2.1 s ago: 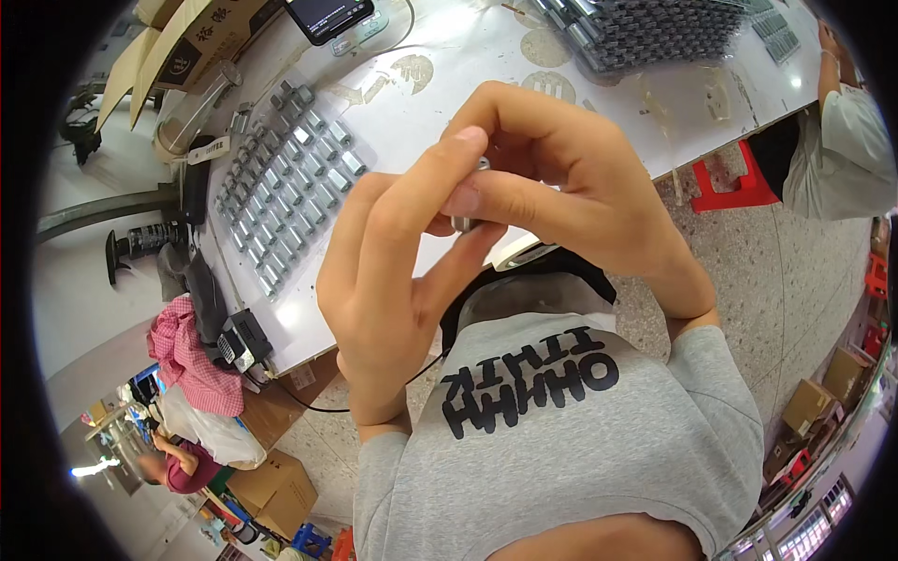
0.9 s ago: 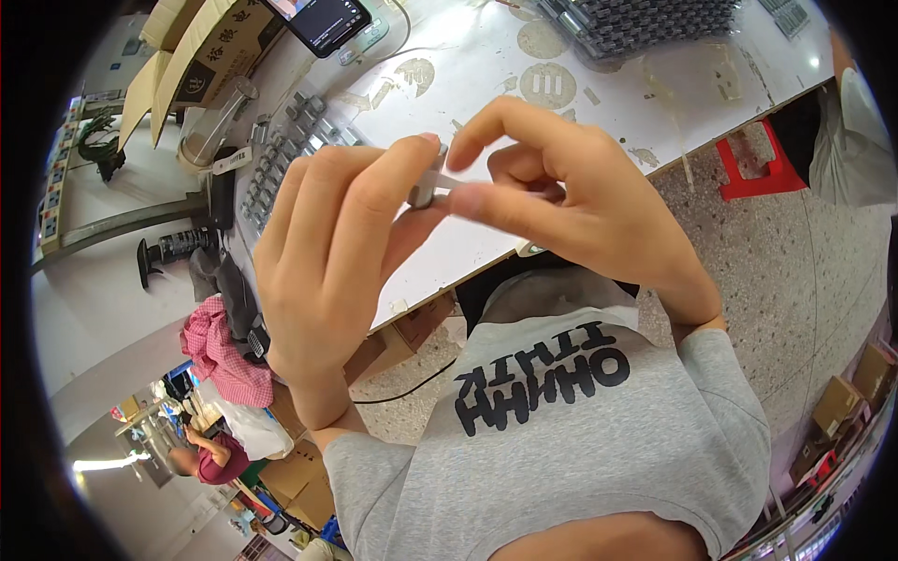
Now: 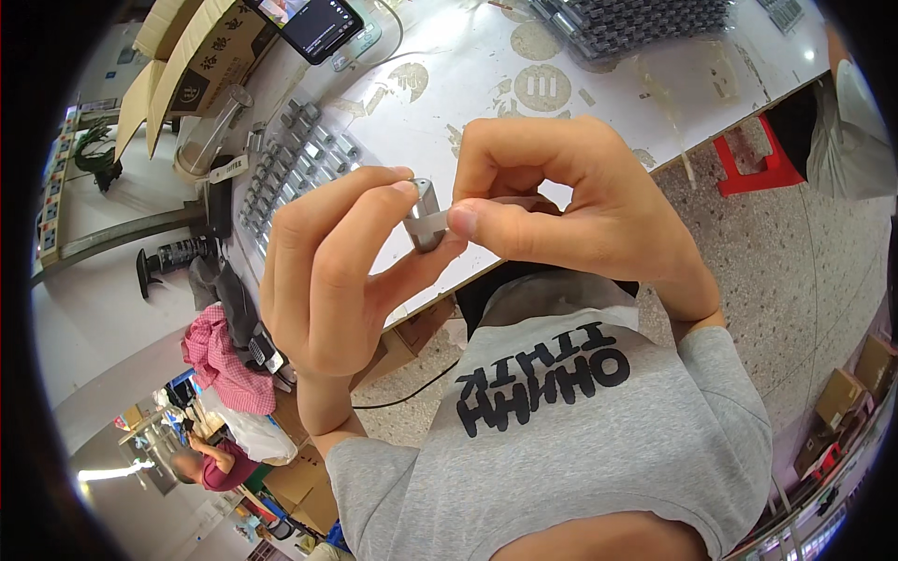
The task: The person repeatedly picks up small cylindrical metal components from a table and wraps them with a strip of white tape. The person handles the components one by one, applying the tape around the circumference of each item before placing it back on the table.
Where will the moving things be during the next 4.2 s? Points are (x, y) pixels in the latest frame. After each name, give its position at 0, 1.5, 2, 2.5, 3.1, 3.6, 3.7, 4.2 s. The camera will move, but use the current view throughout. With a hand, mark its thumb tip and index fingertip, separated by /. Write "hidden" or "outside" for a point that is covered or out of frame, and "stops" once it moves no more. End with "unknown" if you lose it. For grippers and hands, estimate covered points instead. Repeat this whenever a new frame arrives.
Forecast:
small silver cylindrical motor: (422, 215) (518, 243) (501, 233) (479, 220) (460, 206) (455, 205) (453, 205) (449, 220)
roll of white tape: hidden (536, 250) (552, 268) (569, 245) (592, 210) (605, 199) (603, 196) (597, 188)
left hand: (442, 216)/(402, 176) (522, 270)/(494, 211) (476, 266)/(520, 213) (450, 237)/(484, 168) (429, 207)/(462, 146) (429, 214)/(447, 148) (428, 212)/(444, 146) (436, 218)/(440, 165)
right hand: (468, 224)/(488, 228) (507, 219)/(522, 233) (556, 277)/(558, 266) (539, 221)/(531, 226) (520, 216)/(520, 218) (512, 219)/(532, 212) stops

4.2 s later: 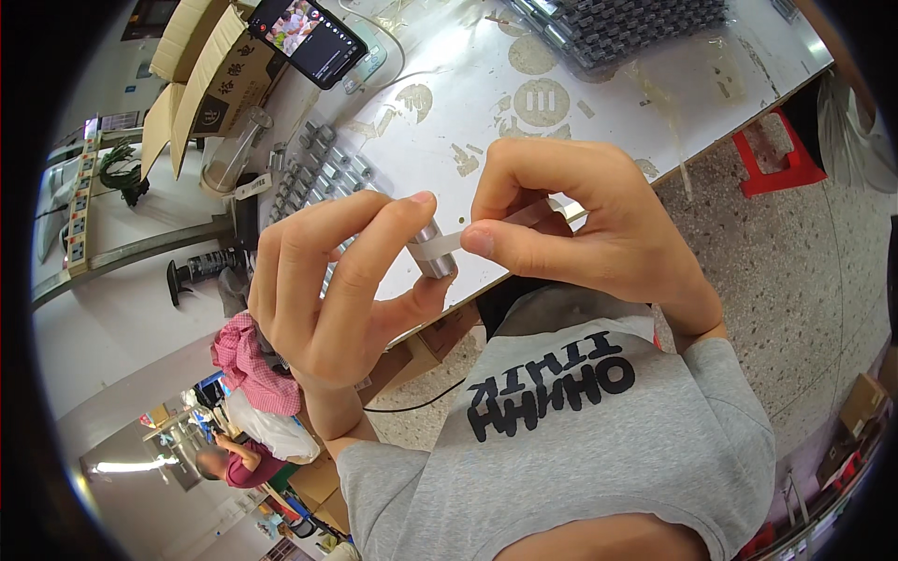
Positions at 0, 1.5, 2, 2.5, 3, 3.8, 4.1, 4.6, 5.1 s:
small silver cylindrical motor: (431, 247) (459, 239) (451, 238) (454, 225) (449, 250) (453, 243) (455, 239) (446, 256) (437, 266)
roll of white tape: (567, 212) (526, 267) (584, 221) hidden hidden hidden hidden (588, 212) hidden
left hand: (424, 243)/(416, 201) (479, 256)/(442, 204) (455, 248)/(444, 205) (449, 238)/(442, 198) (481, 256)/(428, 217) (493, 253)/(458, 195) (475, 255)/(438, 192) (493, 277)/(431, 206) (454, 317)/(366, 202)
right hand: (482, 244)/(502, 234) (471, 243)/(492, 243) (503, 244)/(508, 230) (498, 227)/(508, 219) (487, 238)/(490, 229) (492, 248)/(496, 236) (512, 244)/(511, 222) (493, 244)/(502, 242) (464, 265)/(454, 259)

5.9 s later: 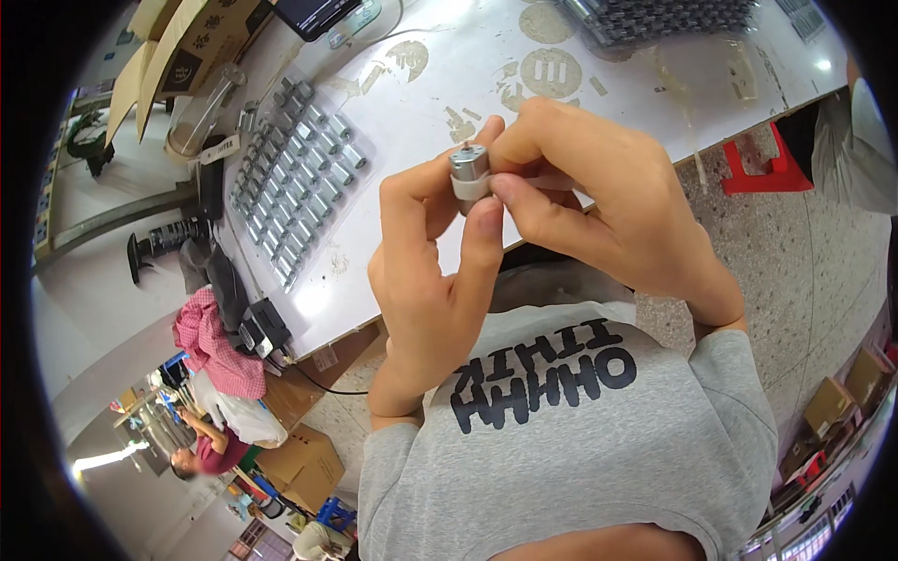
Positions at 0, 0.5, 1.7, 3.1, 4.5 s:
small silver cylindrical motor: (470, 178) (477, 211) hidden hidden hidden
roll of white tape: hidden (492, 177) (433, 140) hidden (611, 71)
left hand: (487, 202)/(456, 155) (474, 231)/(477, 205) (266, 117)/(258, 112) (420, 151)/(398, 114) (221, 374)/(218, 353)
right hand: (513, 185)/(517, 171) (501, 245)/(494, 243) (535, 92)/(520, 119) (441, 154)/(437, 106) (618, 4)/(609, 0)

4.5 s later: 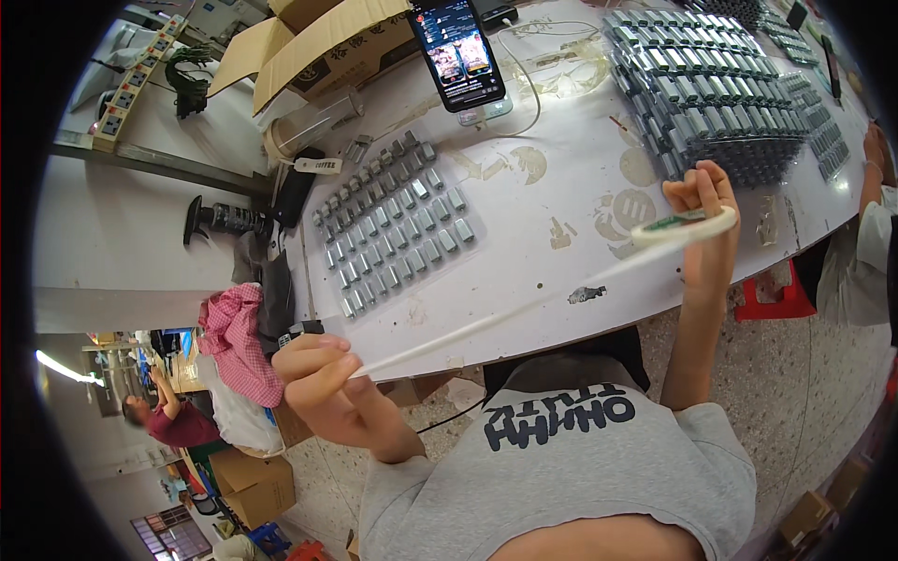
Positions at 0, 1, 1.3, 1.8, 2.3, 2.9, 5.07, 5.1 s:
roll of white tape: (683, 226) (838, 248) (813, 191) stops
left hand: (356, 375)/(341, 355) (121, 263)/(125, 253) (110, 283)/(112, 269) (334, 388)/(309, 360) (404, 332)/(411, 321) (426, 271)/(418, 259) (390, 155)/(398, 138) (389, 155)/(397, 138)
right hand: (700, 175)/(694, 168) (841, 238)/(847, 227) (825, 218)/(832, 199) (694, 275)/(700, 174) (432, 341)/(425, 290) (443, 272)/(451, 262) (567, 207)/(538, 203) (567, 208)/(539, 204)

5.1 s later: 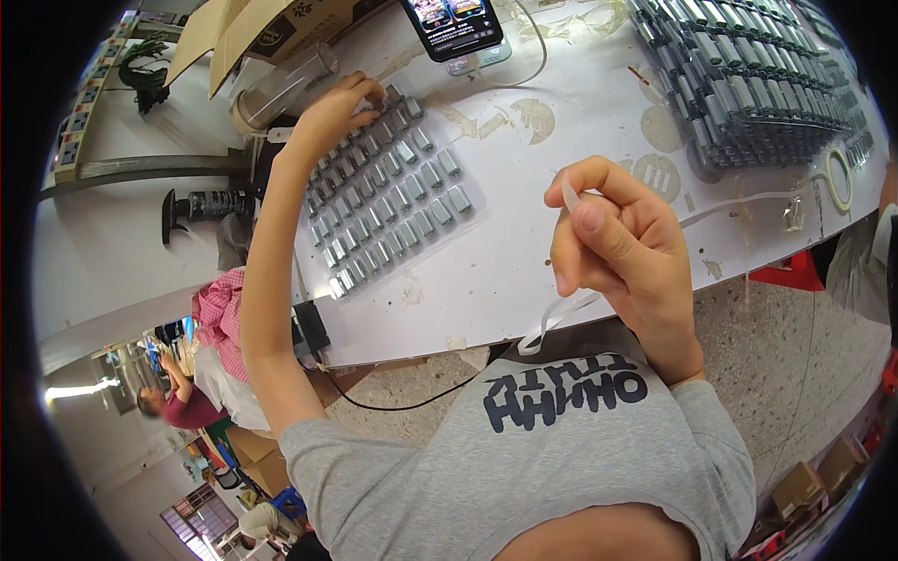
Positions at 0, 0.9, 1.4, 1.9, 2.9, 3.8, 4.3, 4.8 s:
small silver cylindrical motor: hidden (373, 109) (376, 75) outside (516, 323) (501, 343) (505, 350) (522, 309)
left hand: (368, 115)/(376, 95) (369, 114)/(377, 98) (377, 80)/(389, 62) outside (524, 344)/(478, 290) (526, 359)/(459, 319) (527, 370)/(467, 336) (524, 340)/(493, 312)
right hand: (588, 204)/(550, 194) (583, 194)/(552, 197) (582, 176)/(560, 190) (622, 234)/(600, 233) (541, 368)/(544, 351) (519, 391)/(541, 374) (518, 389)/(546, 377) (511, 325)/(550, 310)

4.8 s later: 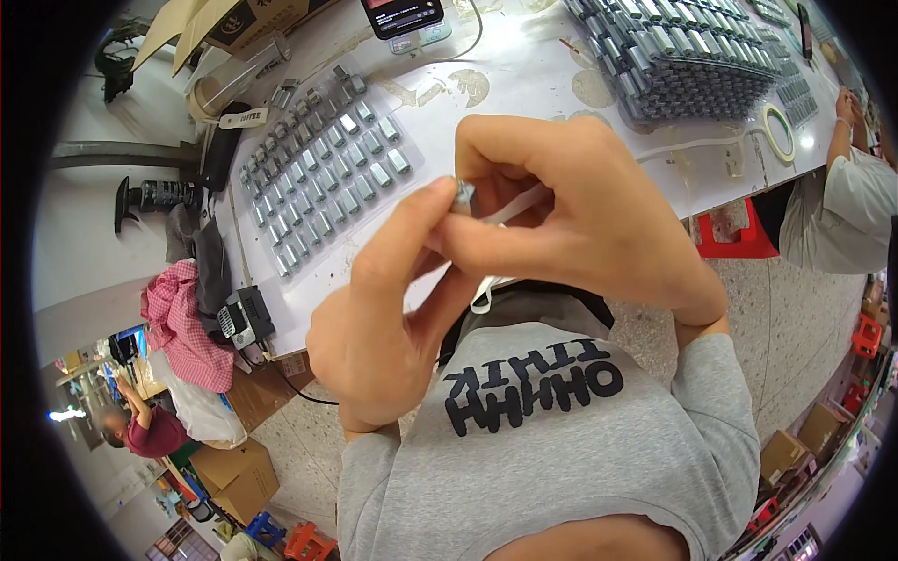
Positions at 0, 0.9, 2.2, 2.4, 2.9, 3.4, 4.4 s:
small silver cylindrical motor: (462, 201) (431, 228) (444, 232) (451, 235) (446, 199) (461, 191) (452, 185)
left hand: (468, 251)/(430, 187) (464, 265)/(377, 182) (483, 281)/(402, 178) (471, 296)/(386, 168) (455, 222)/(421, 147) (478, 222)/(434, 143) (470, 207)/(442, 132)
right hand: (451, 216)/(491, 203) (463, 221)/(478, 226) (487, 223)/(508, 221) (481, 223)/(511, 232) (475, 209)/(494, 210) (496, 199)/(511, 212) (490, 204)/(498, 199)

